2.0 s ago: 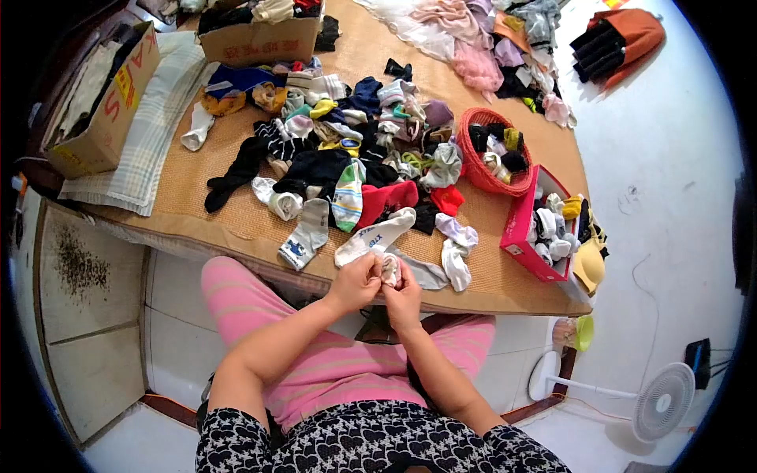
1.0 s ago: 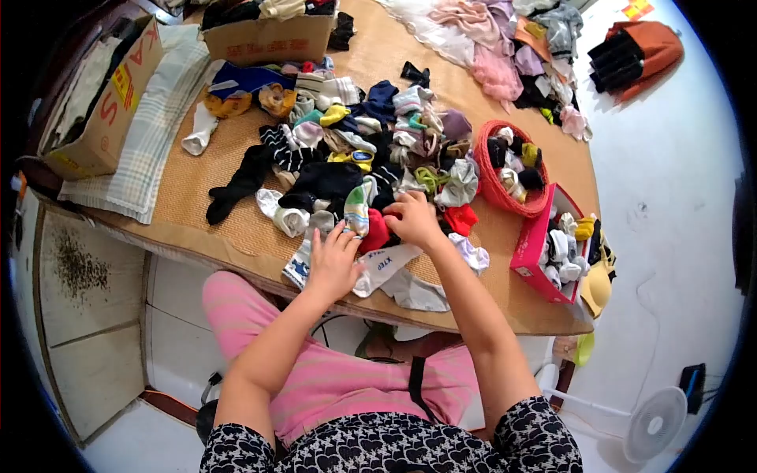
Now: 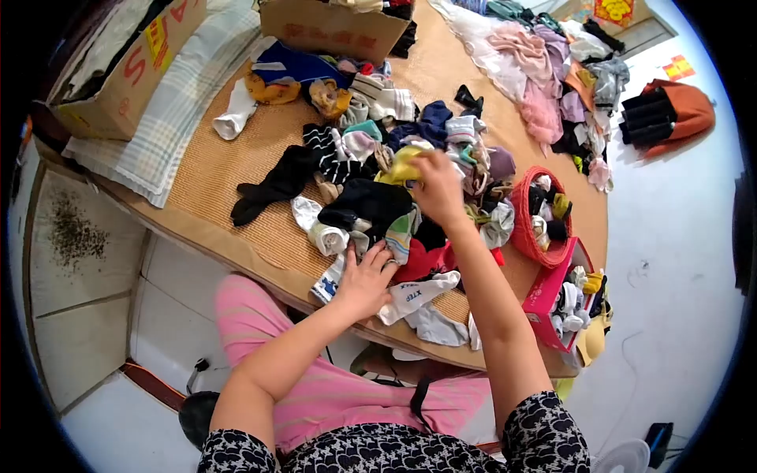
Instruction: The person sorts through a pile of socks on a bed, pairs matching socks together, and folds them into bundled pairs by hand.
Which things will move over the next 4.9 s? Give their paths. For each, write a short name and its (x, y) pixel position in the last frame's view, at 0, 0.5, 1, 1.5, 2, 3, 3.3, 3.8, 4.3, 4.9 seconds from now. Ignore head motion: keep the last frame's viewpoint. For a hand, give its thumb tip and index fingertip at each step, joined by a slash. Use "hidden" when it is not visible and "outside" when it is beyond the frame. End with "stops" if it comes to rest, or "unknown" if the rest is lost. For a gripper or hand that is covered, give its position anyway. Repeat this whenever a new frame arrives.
yellow socks with blue cuffs: (403, 166) (488, 179) (434, 324) (443, 325) (420, 328) (426, 341) (439, 339) (428, 330) (435, 338) (442, 326)
red sock with black print: (425, 261) (439, 260) (390, 213) (398, 218) stops
white sock with XTEP lettering: (418, 296) (433, 291) (387, 232) (371, 255) stops
plain light gray sock: (438, 325) (438, 325) (415, 272) (432, 299) stops
white sock with green stripes: (402, 234) (402, 234) (360, 200) (365, 207) stops
left hand: (390, 297)/(395, 265) (412, 320)/(435, 304) (381, 258)/(382, 240) (433, 328)/(434, 308) (414, 317)/(409, 303) (420, 329)/(417, 318) (419, 327)/(415, 319) (411, 312)/(412, 306) (412, 315)/(408, 309) (423, 309)/(422, 302)
right hand: (421, 180)/(417, 165) (487, 202)/(490, 199) (434, 345)/(439, 336) (449, 329)/(441, 323) (471, 336)/(468, 331) (429, 351)/(447, 336) (482, 335)/(478, 331) (447, 339)/(466, 328) (445, 342)/(453, 345) (464, 326)/(470, 322)

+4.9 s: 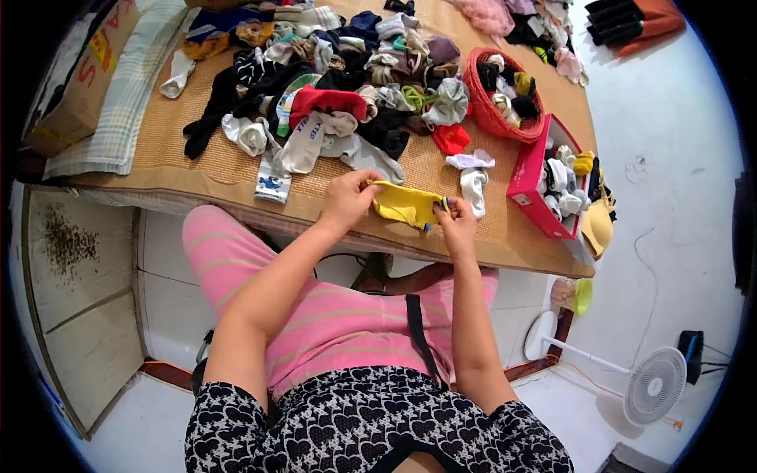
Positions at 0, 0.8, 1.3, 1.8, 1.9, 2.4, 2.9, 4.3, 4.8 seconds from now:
yellow socks with blue cuffs: (406, 206) (407, 207) (402, 186) (379, 202) (379, 207) (390, 211) (382, 216) (380, 214) (390, 209)
left hand: (378, 189)/(376, 183) (375, 204)/(370, 201) (372, 195)/(365, 184) (385, 201)/(392, 192) (388, 205)/(388, 192) (381, 205)/(387, 183) (378, 195)/(385, 195) (376, 199)/(390, 206) (387, 217)/(391, 206)
right hand: (436, 209)/(443, 204) (444, 218)/(443, 212) (418, 206)/(427, 199) (393, 235)/(399, 229) (390, 237)/(399, 228) (402, 214)/(407, 207) (399, 226)/(404, 218) (396, 240)/(390, 231) (392, 229)/(406, 218)

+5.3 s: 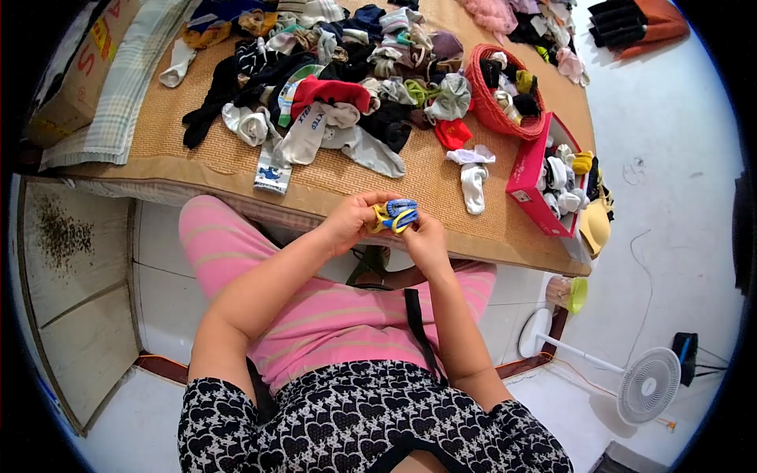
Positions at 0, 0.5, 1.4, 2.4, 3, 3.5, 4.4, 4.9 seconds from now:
yellow socks with blue cuffs: (395, 215) (395, 206) (402, 222) (397, 213) (385, 212) (459, 148) (515, 78) (515, 78)
mustard patterned socks: (255, 22) (255, 22) (255, 22) (255, 22) (255, 22) (255, 22) (250, 22) (229, 16)
left hand: (385, 215)/(399, 201) (389, 213)/(394, 190) (388, 206)/(401, 214) (386, 215)/(390, 202) (374, 214)/(368, 208) (371, 200)/(371, 195) (246, 29)/(252, 21) (231, 19)/(231, 24)
right hand: (397, 224)/(397, 217) (406, 218)/(414, 198) (411, 225)/(409, 210) (400, 221)/(399, 203) (390, 224)/(384, 213) (474, 155)/(478, 141) (402, 147)/(409, 128) (405, 148)/(411, 130)

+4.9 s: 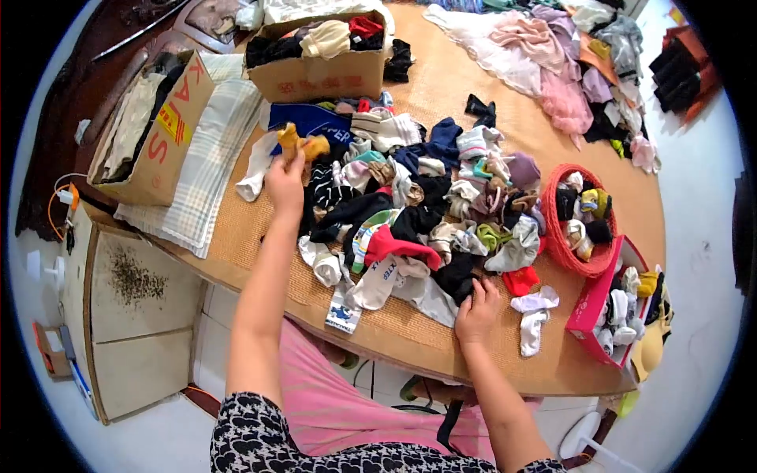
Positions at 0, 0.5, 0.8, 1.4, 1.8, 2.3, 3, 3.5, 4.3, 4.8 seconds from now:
mustard patterned socks: (298, 147) (420, 340) (436, 367) (446, 386) (454, 369) (439, 372) (439, 363) (448, 393) (439, 389) (422, 404)
left hand: (300, 154)/(301, 156) (396, 338)/(419, 326) (426, 351)/(442, 344) (427, 366)/(439, 356) (436, 358)/(443, 356) (428, 350)/(453, 354) (432, 353)/(437, 345) (450, 391)/(454, 393) (448, 378)/(454, 373) (437, 357)/(452, 374)
right hand: (470, 299)/(478, 281) (474, 323)/(465, 309) (450, 374)/(440, 361) (502, 383)/(500, 384) (496, 370)/(492, 367) (454, 381)/(455, 376) (447, 395)/(457, 382) (467, 379)/(467, 370) (450, 399)/(454, 376) (454, 392)/(449, 383)

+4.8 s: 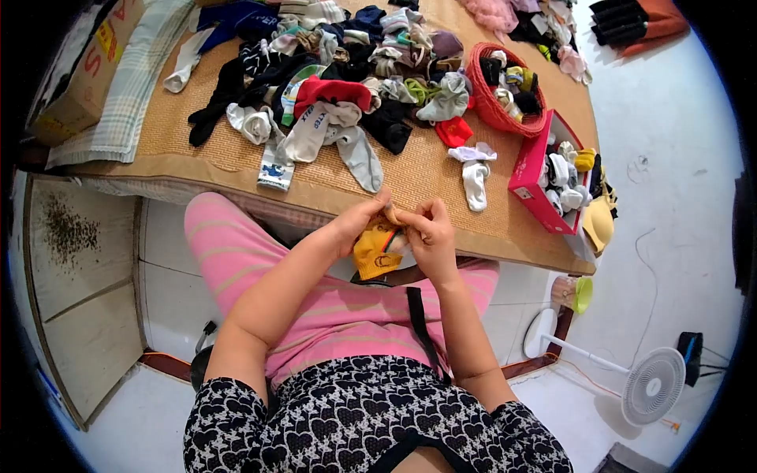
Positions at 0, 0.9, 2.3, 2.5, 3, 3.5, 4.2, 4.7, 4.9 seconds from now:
mustard patterned socks: (378, 247) (390, 232) (406, 201) (410, 202) (393, 211) (394, 221) (406, 250) (426, 210) (499, 197)
left hand: (383, 189)/(403, 212) (388, 200)/(398, 213) (405, 217)/(397, 209) (403, 217)/(397, 212) (389, 217)/(392, 203) (386, 218)/(398, 206) (410, 252)/(414, 259) (406, 226)/(406, 213) (400, 216)/(398, 209)
right hand: (410, 227)/(402, 214) (411, 226)/(402, 212) (403, 223)/(410, 220) (408, 224)/(415, 219) (404, 229)/(411, 226) (405, 232)/(409, 224) (424, 213)/(413, 224) (429, 217)/(424, 211) (505, 201)/(498, 196)

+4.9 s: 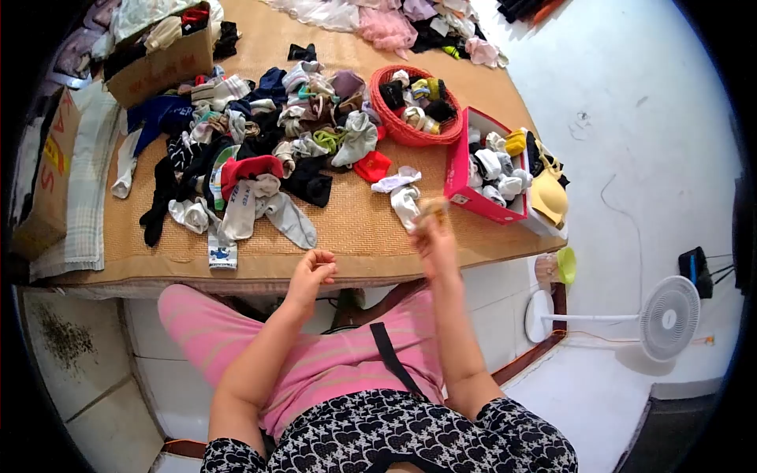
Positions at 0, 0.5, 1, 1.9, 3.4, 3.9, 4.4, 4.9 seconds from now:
mustard patterned socks: (432, 213) (485, 190) stops
red sock with black print: (250, 169) (250, 169) (276, 176) (285, 225) stops
brown socks with number 23: hidden hidden hidden hidden (343, 191) (330, 143) (341, 162) (360, 283)
left hand: (335, 265)/(333, 258) (264, 225)/(260, 215) (285, 172)/(282, 166) (263, 235)/(249, 216) (261, 233)/(251, 214) (260, 233)/(250, 215) (259, 233)/(250, 215) (346, 265)/(343, 245)
right hand: (431, 218)/(425, 215) (394, 222)/(393, 218) (361, 235)/(364, 227) (366, 187)/(364, 177) (302, 229)/(300, 222) (343, 143)/(349, 120) (368, 162)/(366, 145) (373, 264)/(373, 259)

